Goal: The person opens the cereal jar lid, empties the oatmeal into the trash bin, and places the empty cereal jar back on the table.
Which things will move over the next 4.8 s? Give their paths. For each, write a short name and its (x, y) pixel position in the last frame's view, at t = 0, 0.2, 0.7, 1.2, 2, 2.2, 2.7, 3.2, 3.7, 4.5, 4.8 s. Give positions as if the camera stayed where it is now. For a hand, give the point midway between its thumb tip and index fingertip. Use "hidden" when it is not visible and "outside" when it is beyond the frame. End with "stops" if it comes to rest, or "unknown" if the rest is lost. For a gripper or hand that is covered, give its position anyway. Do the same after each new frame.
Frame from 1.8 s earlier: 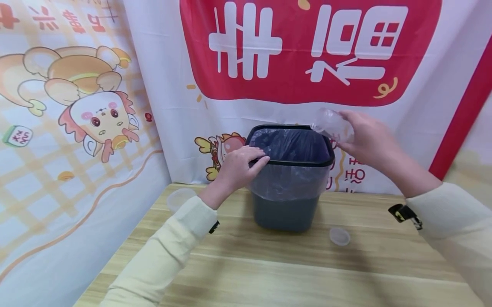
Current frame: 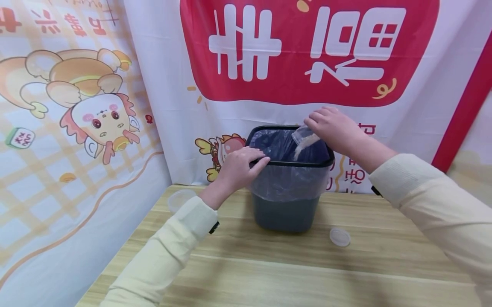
slim clear plastic jar: (311, 134) (311, 133) (309, 131) (308, 129) (305, 129) (304, 130) (304, 121) (302, 116) (299, 117) (302, 122) (304, 128)
right hand: (310, 132) (309, 131) (309, 131) (303, 131) (300, 131) (299, 132) (301, 123) (299, 121) (297, 118) (299, 122) (300, 128)

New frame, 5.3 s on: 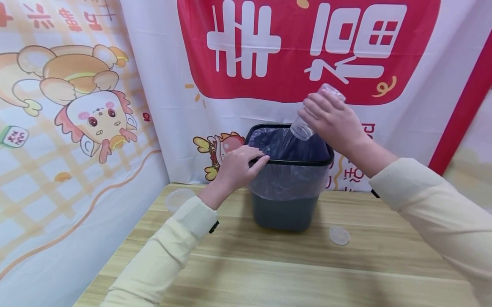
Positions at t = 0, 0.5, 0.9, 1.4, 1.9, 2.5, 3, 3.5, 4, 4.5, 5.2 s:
slim clear plastic jar: (317, 113) (335, 114) (356, 130) (365, 164) (353, 203) (319, 238) (302, 251) (296, 254) stops
right hand: (307, 116) (335, 114) (352, 139) (351, 164) (340, 205) (310, 240) (293, 254) (288, 257) stops

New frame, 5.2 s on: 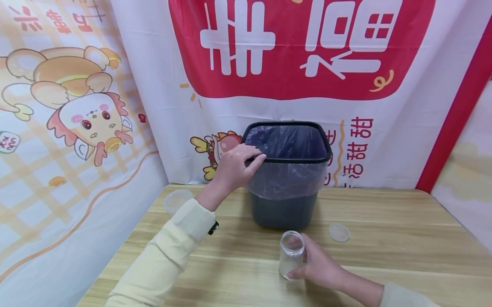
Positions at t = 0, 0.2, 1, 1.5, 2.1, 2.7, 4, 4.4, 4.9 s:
wide lidded clear jar of oatmeal: (178, 203) (178, 203) (178, 203) (178, 203) (178, 203) (183, 213) (185, 217) (201, 228) (231, 248)
left hand: (260, 155) (260, 155) (247, 149) (216, 160) (175, 184) (175, 205) (182, 212) (199, 224) (229, 245)
right hand: (283, 257) (285, 255) (306, 255) (304, 275) (287, 287) (275, 292) (262, 290) (261, 280) (263, 269)

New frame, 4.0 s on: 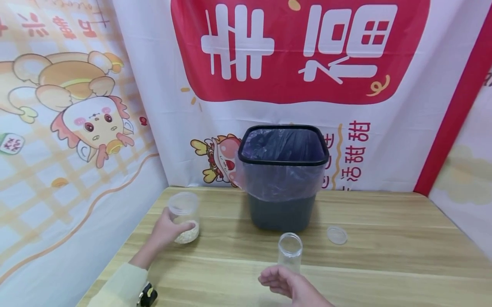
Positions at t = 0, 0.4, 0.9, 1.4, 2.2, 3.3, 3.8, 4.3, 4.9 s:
wide lidded clear jar of oatmeal: (184, 218) (200, 229) (230, 248) (248, 258) (263, 264) (270, 266) (271, 268) (273, 259) (272, 262)
left hand: (182, 214) (199, 226) (228, 246) (245, 260) (261, 268) (266, 270) (266, 273) (267, 265) (264, 268)
right hand: (260, 290) (260, 280) (261, 269) (263, 258) (265, 251) (272, 251) (275, 253) (273, 244) (271, 250)

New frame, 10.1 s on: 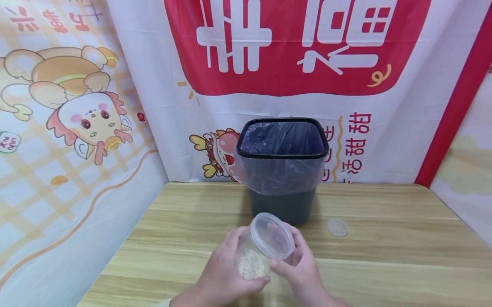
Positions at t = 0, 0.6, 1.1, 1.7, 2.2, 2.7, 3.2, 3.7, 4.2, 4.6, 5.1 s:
wide lidded clear jar of oatmeal: (263, 247) (265, 253) (265, 249) (268, 247) (265, 252) (269, 246) (269, 249) (269, 248) (271, 248) (271, 254) (269, 244)
left hand: (259, 254) (260, 260) (261, 255) (262, 253) (260, 258) (265, 251) (265, 254) (265, 255) (267, 255) (266, 260) (265, 252)

